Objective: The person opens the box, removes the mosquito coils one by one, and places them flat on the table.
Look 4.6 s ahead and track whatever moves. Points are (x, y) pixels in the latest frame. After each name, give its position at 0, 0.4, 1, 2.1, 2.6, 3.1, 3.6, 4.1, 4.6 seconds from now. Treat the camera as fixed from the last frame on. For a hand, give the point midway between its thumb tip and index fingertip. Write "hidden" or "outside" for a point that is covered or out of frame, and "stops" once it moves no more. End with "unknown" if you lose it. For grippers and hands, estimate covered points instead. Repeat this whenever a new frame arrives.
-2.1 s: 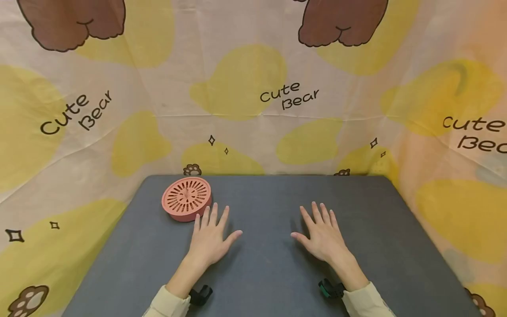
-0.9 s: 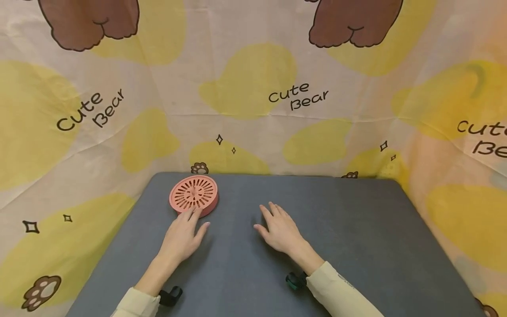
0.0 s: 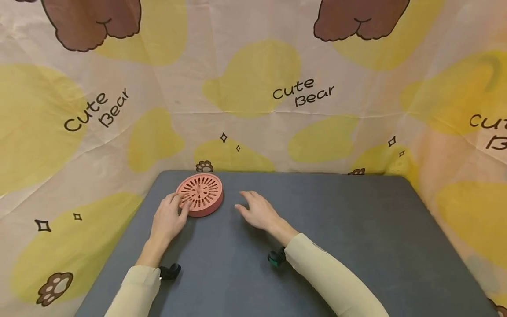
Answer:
round pink box base: (200, 199) (200, 199) (201, 199) (208, 203) (215, 205) (226, 206) (240, 209) (257, 209) (273, 213)
pink slotted lid: (199, 191) (199, 191) (200, 192) (208, 195) (215, 198) (226, 198) (240, 201) (257, 202) (272, 206)
left hand: (183, 200) (182, 195) (181, 193) (191, 195) (197, 196) (209, 198) (224, 199) (240, 200) (253, 204)
right hand: (234, 199) (229, 190) (220, 190) (219, 194) (226, 195) (238, 197) (253, 199) (270, 200) (285, 204)

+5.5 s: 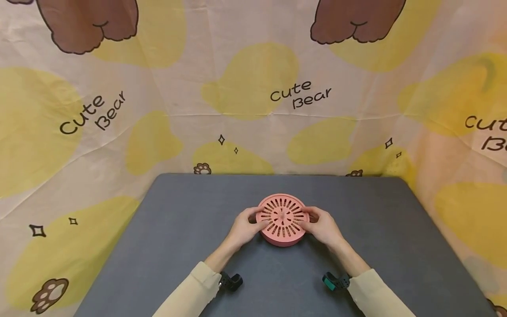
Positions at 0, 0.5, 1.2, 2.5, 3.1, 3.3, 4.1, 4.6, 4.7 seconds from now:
pink slotted lid: (282, 217) (283, 218) (283, 217) (282, 216) (293, 214) (299, 212) (322, 195) (320, 184) (318, 185)
right hand: (298, 216) (300, 215) (290, 207) (277, 211) (288, 208) (294, 206) (318, 188) (318, 177) (316, 178)

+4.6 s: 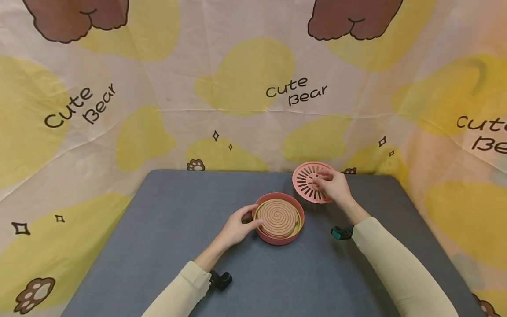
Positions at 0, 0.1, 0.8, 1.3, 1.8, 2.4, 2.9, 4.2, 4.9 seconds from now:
pink slotted lid: (315, 182) (313, 183) (304, 190) stops
right hand: (313, 175) (311, 176) (303, 182) (306, 181) (304, 176) (289, 187) (275, 197) (270, 206) (272, 205)

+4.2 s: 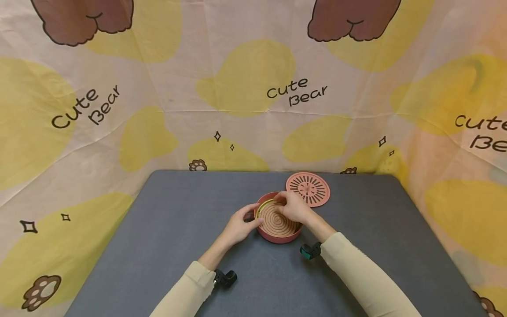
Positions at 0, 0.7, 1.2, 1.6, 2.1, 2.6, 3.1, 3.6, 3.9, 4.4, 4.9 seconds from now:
tan spiral mosquito coil: (279, 218) (280, 219) (280, 218) (282, 214) (294, 208) (315, 205) (342, 199) (353, 197) (354, 197) (349, 198) (348, 198)
right hand: (271, 205) (273, 204) (274, 205) (277, 199) (290, 191) (314, 188) (343, 184) (358, 184) (359, 185) (354, 189) (352, 188)

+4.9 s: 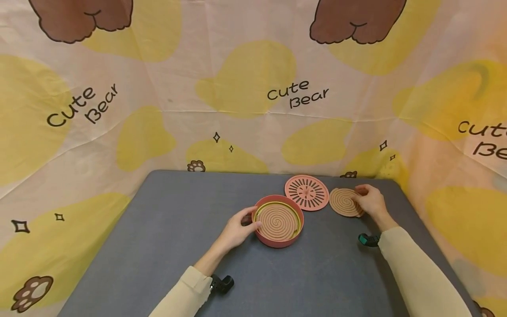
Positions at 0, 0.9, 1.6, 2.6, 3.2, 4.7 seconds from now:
right hand: (352, 192) (339, 179) (307, 186) (276, 199) (268, 205) (267, 210)

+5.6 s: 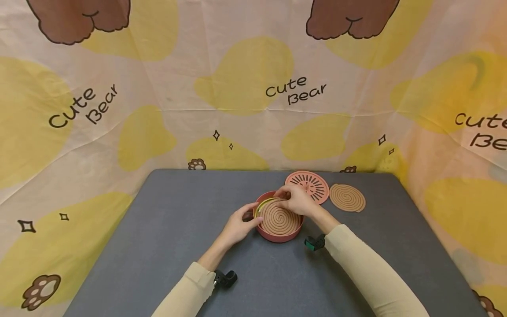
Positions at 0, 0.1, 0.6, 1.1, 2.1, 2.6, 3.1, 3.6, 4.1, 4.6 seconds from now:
tan spiral mosquito coil: (280, 217) (280, 217) (279, 217) (280, 215) (305, 206) (331, 206) (359, 205) (381, 205) (386, 211) (385, 214)
right hand: (273, 201) (273, 201) (274, 203) (275, 201) (306, 189) (334, 190) (366, 192) (390, 195) (395, 202) (396, 210)

